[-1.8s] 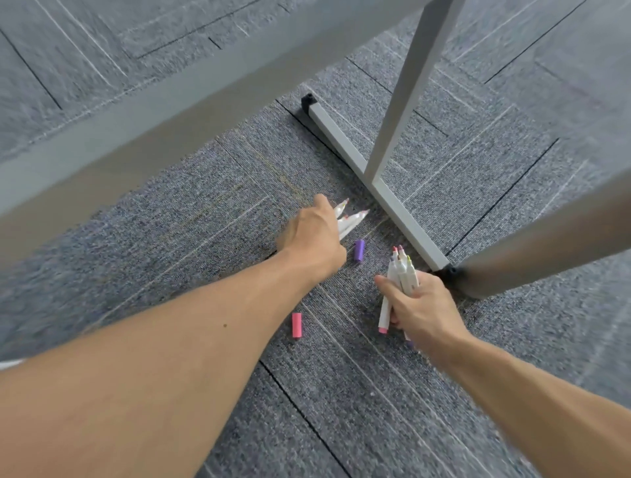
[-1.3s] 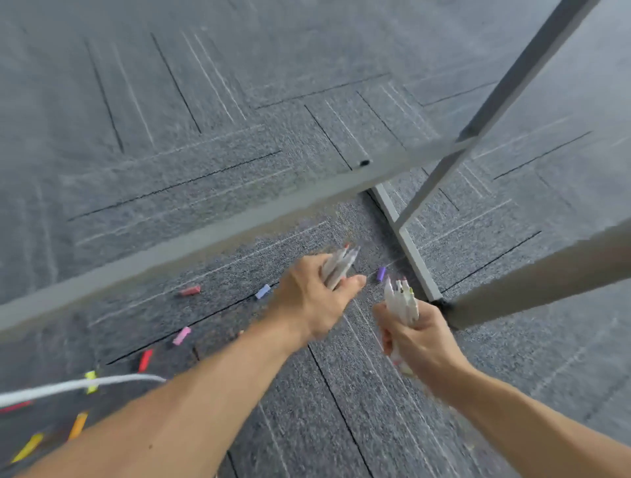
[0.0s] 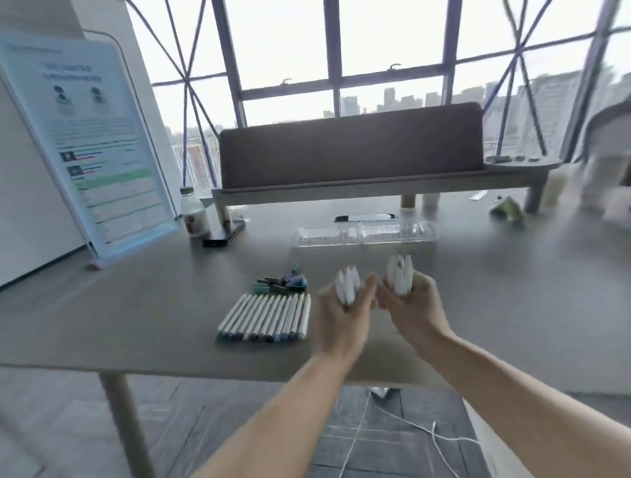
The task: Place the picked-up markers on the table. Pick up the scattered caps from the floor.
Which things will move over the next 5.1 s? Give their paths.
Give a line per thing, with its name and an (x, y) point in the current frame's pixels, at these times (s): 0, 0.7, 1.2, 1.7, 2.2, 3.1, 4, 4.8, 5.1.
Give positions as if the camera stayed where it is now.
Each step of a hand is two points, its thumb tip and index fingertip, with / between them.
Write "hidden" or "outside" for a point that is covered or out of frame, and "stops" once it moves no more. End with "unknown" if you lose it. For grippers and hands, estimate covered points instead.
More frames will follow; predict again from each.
bunch of white markers: (347, 288) (343, 316) (348, 317) (344, 318) (341, 318) (338, 321) hidden hidden hidden
bunch of white markers: (399, 277) (393, 309) (386, 313) (376, 315) (376, 316) (376, 315) hidden hidden hidden
left hand: (375, 273)/(372, 306) (354, 313)/(337, 320) (363, 323)/(339, 289) (354, 339)/(352, 296) (357, 333)/(365, 302) (361, 341)/(355, 288) unknown
right hand: (370, 281)/(386, 298) (386, 309)/(392, 314) (378, 320)/(391, 291) (367, 340)/(359, 308) (368, 346)/(366, 310) (364, 337)/(360, 302) outside outside outside

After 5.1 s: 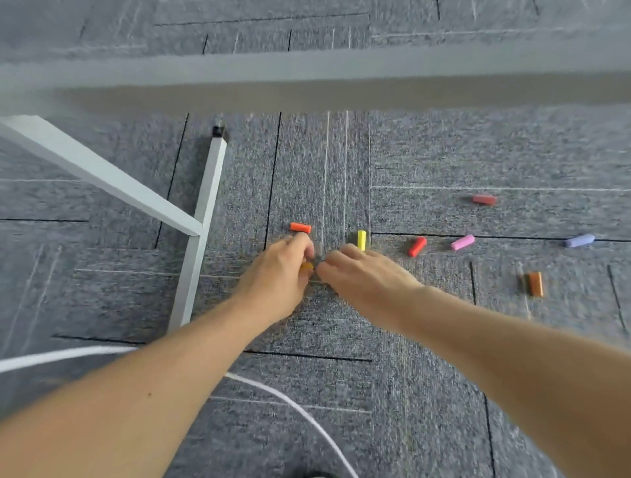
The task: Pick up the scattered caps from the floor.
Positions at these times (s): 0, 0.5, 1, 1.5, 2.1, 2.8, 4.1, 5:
golden yellow cap: (308, 265) (342, 246) (382, 224) hidden hidden hidden hidden hidden
orange cap: (377, 274) (426, 269) (477, 265) hidden hidden hidden hidden hidden
red-orange cap: (301, 228) (304, 227) (393, 222) hidden hidden hidden hidden hidden
lemon yellow cap: (362, 239) (361, 235) (481, 252) hidden hidden hidden hidden hidden
light brown cap: (534, 284) (534, 284) (533, 281) (532, 279) outside hidden hidden hidden
periwinkle cap: (580, 240) (580, 240) (580, 240) (580, 240) (580, 240) (580, 240) (585, 241) outside
left hand: (308, 267)/(310, 255) (318, 228)/(302, 213) (385, 203)/(399, 200) (436, 225)/(425, 238) (500, 229)/(469, 226) (518, 172)/(522, 175) (630, 251)/(586, 242) (614, 227)/(600, 235)
right hand: (343, 287)/(317, 268) (353, 229)/(365, 221) (469, 230)/(466, 240) (531, 274)/(557, 272) outside outside outside outside

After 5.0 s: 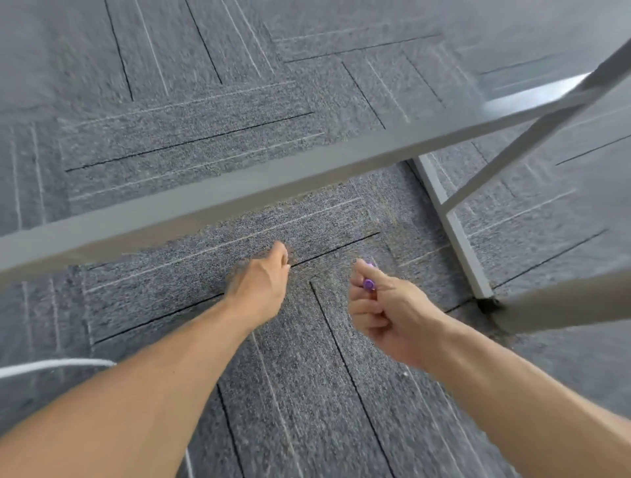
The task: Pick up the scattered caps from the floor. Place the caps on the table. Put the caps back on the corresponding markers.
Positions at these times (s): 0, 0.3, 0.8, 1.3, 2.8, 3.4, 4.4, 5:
dark purple cap: (369, 284) (493, 305) hidden hidden hidden hidden hidden hidden
left hand: (285, 260)/(282, 267) (299, 245)/(318, 268) unknown
right hand: (355, 263)/(362, 283) (443, 239)/(460, 283) unknown

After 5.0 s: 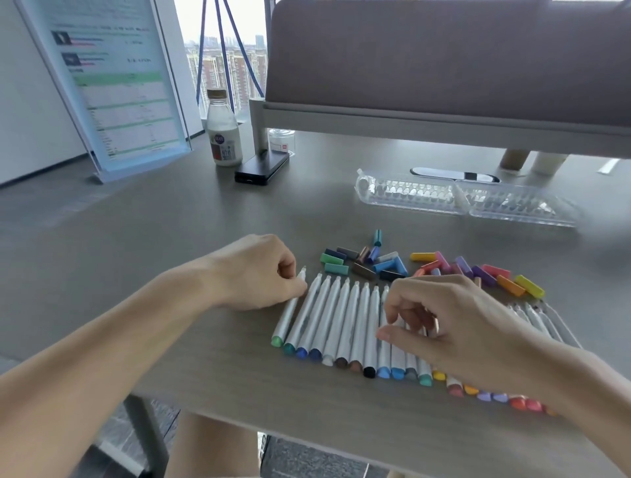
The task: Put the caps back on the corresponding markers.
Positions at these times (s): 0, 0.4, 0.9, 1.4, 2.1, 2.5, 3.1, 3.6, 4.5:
white marker with light green end: (289, 309) (291, 253) (294, 216) (288, 189) (328, 225) (335, 230) (329, 234) (286, 283) (278, 305)
light green cap: (331, 259) (331, 259) (323, 258) (353, 249) (399, 236) (388, 242) (380, 239) (313, 245) (301, 265)
left hand: (304, 281)/(279, 292) (304, 231)/(288, 249) (297, 200)/(298, 210) (298, 185)/(300, 194) (345, 242)/(350, 234) (352, 247)/(358, 239) (351, 244)/(351, 247) (310, 264)/(295, 271) (316, 285)/(290, 293)
right hand: (378, 339)/(401, 334) (378, 291)/(394, 299) (321, 252)/(330, 253) (317, 236)/(325, 239) (393, 248)/(389, 238) (381, 252)/(377, 243) (372, 247)/(368, 239) (407, 221)/(394, 217) (416, 226)/(402, 237)

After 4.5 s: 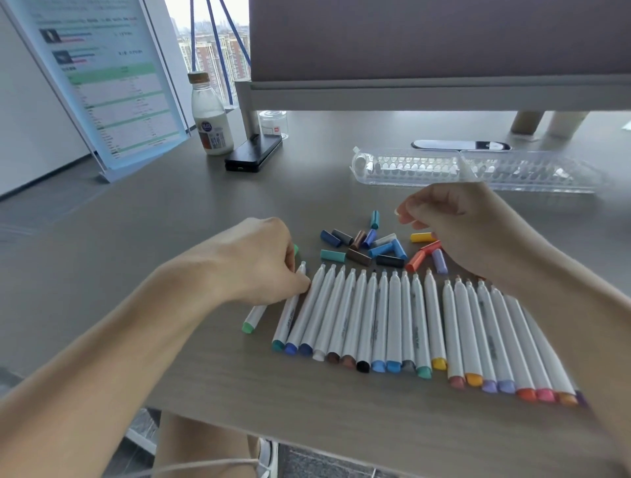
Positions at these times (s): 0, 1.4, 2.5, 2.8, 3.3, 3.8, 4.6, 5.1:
white marker with teal end: (289, 310) (316, 215) (320, 234) (320, 230) (304, 230) (284, 298) (274, 296) (274, 296)
teal cap: (375, 219) (393, 227) (370, 229) (368, 225) (325, 226) (316, 251) (300, 254) (300, 254)
white marker with royal blue end: (306, 310) (306, 310) (306, 310) (306, 310) (306, 310) (306, 310) (306, 310) (295, 300)
left hand: (308, 275)/(281, 284) (326, 219)/(330, 212) (336, 238)/(339, 232) (340, 231)/(338, 229) (306, 229)/(297, 236) (309, 259)/(278, 271) (323, 256)/(293, 261) (314, 266)/(288, 279)
right hand: (412, 204)/(397, 218) (389, 237)/(385, 230) (371, 238)/(367, 233) (370, 233)/(364, 226) (412, 201)/(384, 206) (406, 218)/(387, 237) (405, 220)/(386, 234) (385, 230)/(368, 236)

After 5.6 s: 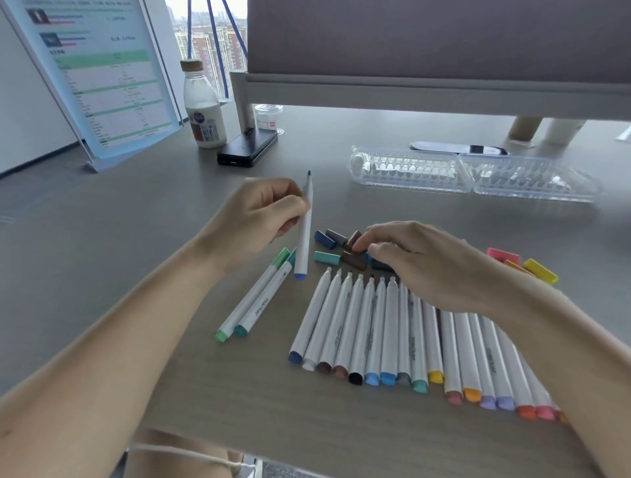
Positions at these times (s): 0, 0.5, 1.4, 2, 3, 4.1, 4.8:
white marker with royal blue end: (305, 227) (296, 214) (298, 215) (303, 218) (312, 202) (312, 225) (306, 229)
royal blue cap: (367, 238) (369, 235) (343, 266) (342, 273) (351, 263) (384, 217) (351, 227)
left hand: (302, 203)/(299, 225) (293, 191)/(291, 212) (299, 194)/(296, 214) (306, 195)/(307, 212) (309, 203)/(309, 219) (320, 225)/(321, 231) (333, 232)/(327, 233)
right hand: (375, 243)/(352, 258) (378, 250)/(343, 241) (341, 277)/(331, 252) (344, 268)/(324, 263) (353, 268)/(334, 263) (398, 208)/(390, 206) (363, 227)/(362, 215)

